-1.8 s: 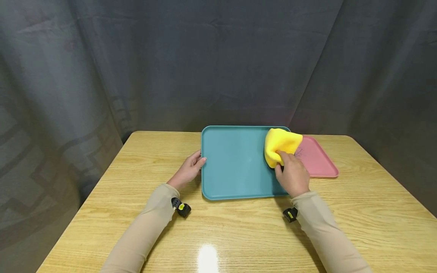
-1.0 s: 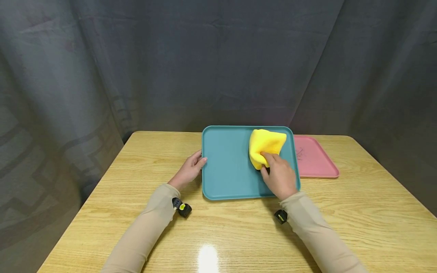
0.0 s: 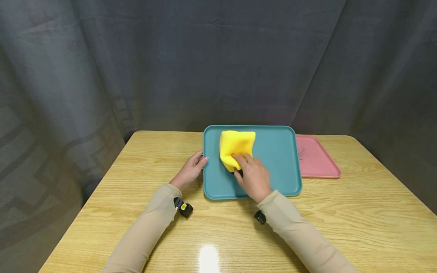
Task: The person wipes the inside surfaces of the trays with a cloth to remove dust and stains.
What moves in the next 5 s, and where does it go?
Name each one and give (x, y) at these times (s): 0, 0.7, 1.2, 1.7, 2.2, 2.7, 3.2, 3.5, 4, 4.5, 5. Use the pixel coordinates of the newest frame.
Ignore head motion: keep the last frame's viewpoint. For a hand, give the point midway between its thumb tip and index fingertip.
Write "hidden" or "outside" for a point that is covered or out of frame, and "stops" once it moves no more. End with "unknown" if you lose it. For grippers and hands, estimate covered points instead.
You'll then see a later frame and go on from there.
yellow cloth: (236, 148) (223, 150) (219, 151) (220, 151) (222, 152) (226, 152) (230, 152) (234, 152) (238, 152) (242, 151) (248, 151)
right hand: (236, 163) (223, 166) (219, 168) (219, 169) (223, 169) (226, 168) (231, 168) (234, 168) (239, 167) (243, 166) (249, 166)

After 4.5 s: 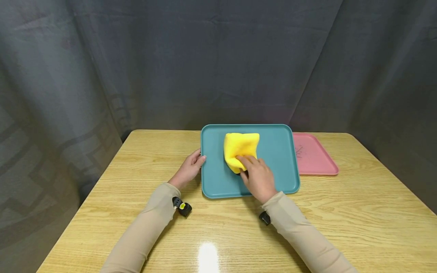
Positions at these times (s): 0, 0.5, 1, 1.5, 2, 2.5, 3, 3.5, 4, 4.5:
yellow cloth: (240, 149) (246, 149) (255, 149) (262, 149) (269, 149) (274, 149) (279, 149) (283, 149) (282, 151) (275, 153)
right hand: (241, 165) (248, 164) (257, 164) (263, 163) (270, 162) (276, 161) (281, 161) (284, 161) (283, 164) (276, 166)

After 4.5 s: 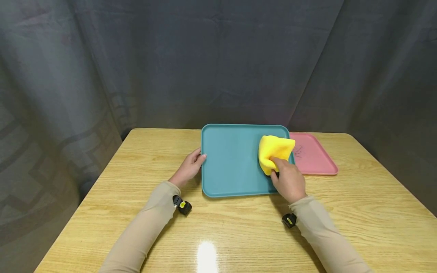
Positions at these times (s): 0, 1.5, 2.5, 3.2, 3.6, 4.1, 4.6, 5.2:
yellow cloth: (274, 152) (258, 153) (248, 154) (243, 155) (240, 155) (236, 155) (231, 157) (225, 158)
right hand: (275, 165) (257, 168) (247, 169) (242, 169) (239, 170) (235, 171) (230, 172) (224, 175)

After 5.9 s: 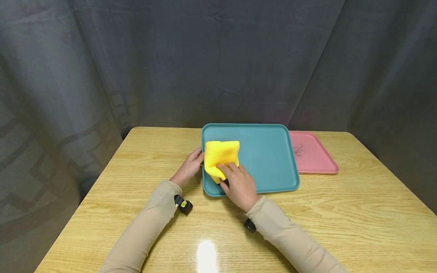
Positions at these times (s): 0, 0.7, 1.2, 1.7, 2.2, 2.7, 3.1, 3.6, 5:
yellow cloth: (221, 159) (219, 160) (218, 161) (219, 162) (220, 161) (222, 162) (225, 162) (229, 162) (245, 161)
right hand: (220, 175) (218, 178) (217, 180) (218, 180) (220, 180) (223, 180) (227, 180) (231, 179) (247, 177)

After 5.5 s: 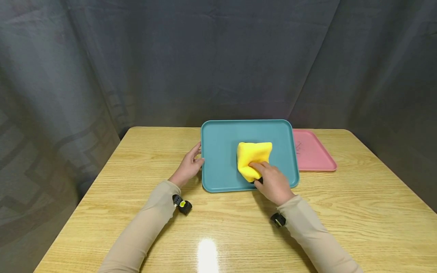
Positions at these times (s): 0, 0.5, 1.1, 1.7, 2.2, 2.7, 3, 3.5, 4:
yellow cloth: (253, 159) (261, 158) (268, 157) (275, 155) (281, 155) (284, 154) (284, 156) (282, 158) (275, 160)
right hand: (255, 174) (262, 173) (270, 171) (277, 169) (283, 168) (286, 169) (287, 170) (284, 173) (278, 173)

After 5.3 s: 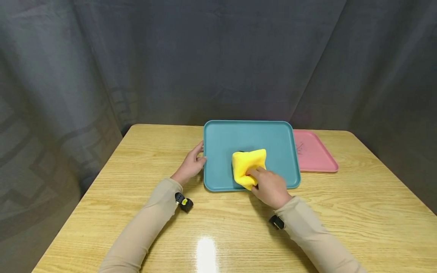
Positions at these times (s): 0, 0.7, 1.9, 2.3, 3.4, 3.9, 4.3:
yellow cloth: (249, 167) (229, 170) (221, 172) (221, 172) (239, 172) (253, 171) (262, 169)
right hand: (253, 183) (236, 187) (226, 188) (227, 189) (245, 188) (259, 186) (268, 185)

